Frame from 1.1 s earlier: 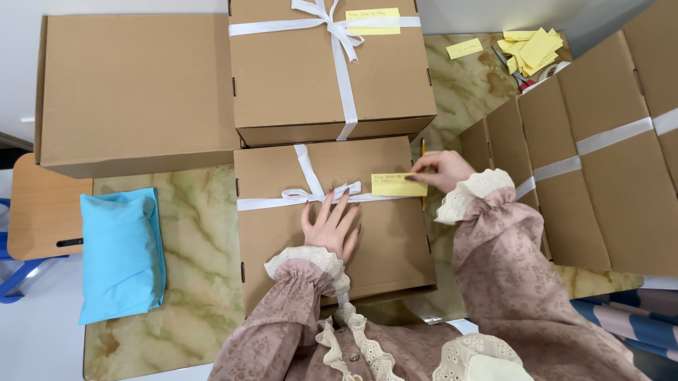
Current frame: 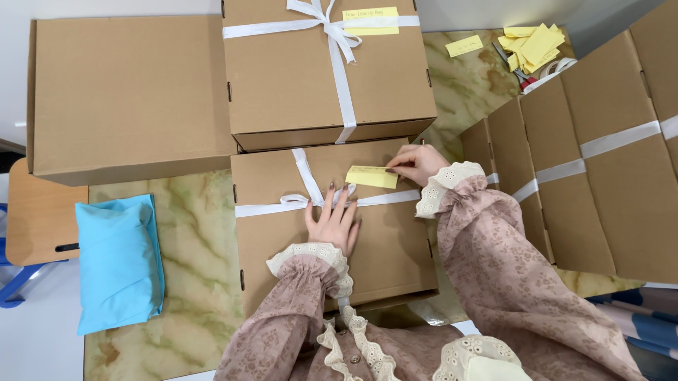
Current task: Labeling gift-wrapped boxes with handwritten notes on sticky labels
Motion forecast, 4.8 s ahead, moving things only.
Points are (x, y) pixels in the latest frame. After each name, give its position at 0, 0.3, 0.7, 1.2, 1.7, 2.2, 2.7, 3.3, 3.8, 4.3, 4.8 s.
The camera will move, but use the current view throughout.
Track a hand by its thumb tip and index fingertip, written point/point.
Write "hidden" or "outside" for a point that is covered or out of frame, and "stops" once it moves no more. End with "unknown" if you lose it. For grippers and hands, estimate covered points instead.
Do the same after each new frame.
yellow handwritten label: (372, 177) (376, 188) (380, 197) (380, 198) (380, 198) (381, 199) (380, 206) (387, 248) (429, 240) (415, 26) outside
cardboard box with white ribbon bow: (333, 225) (333, 225) (333, 225) (333, 225) (333, 225) (333, 225) (329, 234) (335, 276) (351, 278) (335, 79) (329, 24)
left hand: (359, 222)/(356, 201) (352, 209)/(354, 203) (352, 204)/(349, 204) (361, 212)/(360, 186) (364, 216)/(360, 185) (267, 243)/(227, 216) (256, 320)/(259, 274) (245, 317)/(248, 292) (219, 341)/(206, 284) (230, 122)/(200, 100) (243, 47)/(211, 42)
right hand: (393, 172)/(388, 168) (395, 184)/(389, 182) (398, 190)/(392, 190) (394, 194)/(392, 187) (395, 193)/(392, 179) (400, 237)/(431, 204) (407, 259)/(420, 231) (422, 316)/(432, 284) (474, 339)/(491, 291) (439, 121)/(472, 78) (432, 36)/(456, 7)

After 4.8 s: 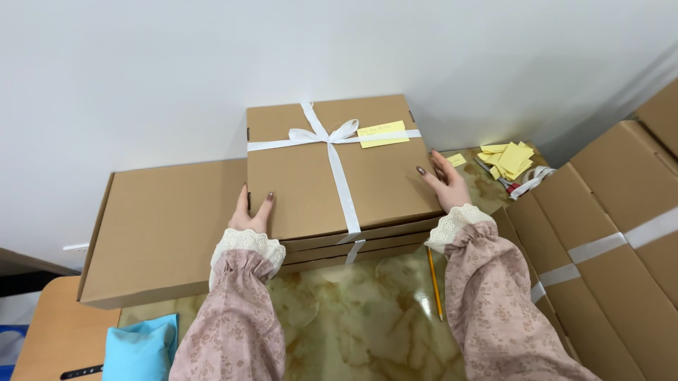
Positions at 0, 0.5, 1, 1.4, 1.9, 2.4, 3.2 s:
left hand: (272, 193)/(247, 188) (269, 207)/(236, 190) (308, 277)/(277, 243) (326, 348)/(300, 310) outside outside outside
right hand: (417, 172)/(432, 150) (418, 178)/(431, 160) (376, 272)/(388, 240) (367, 362)/(378, 318) outside outside outside

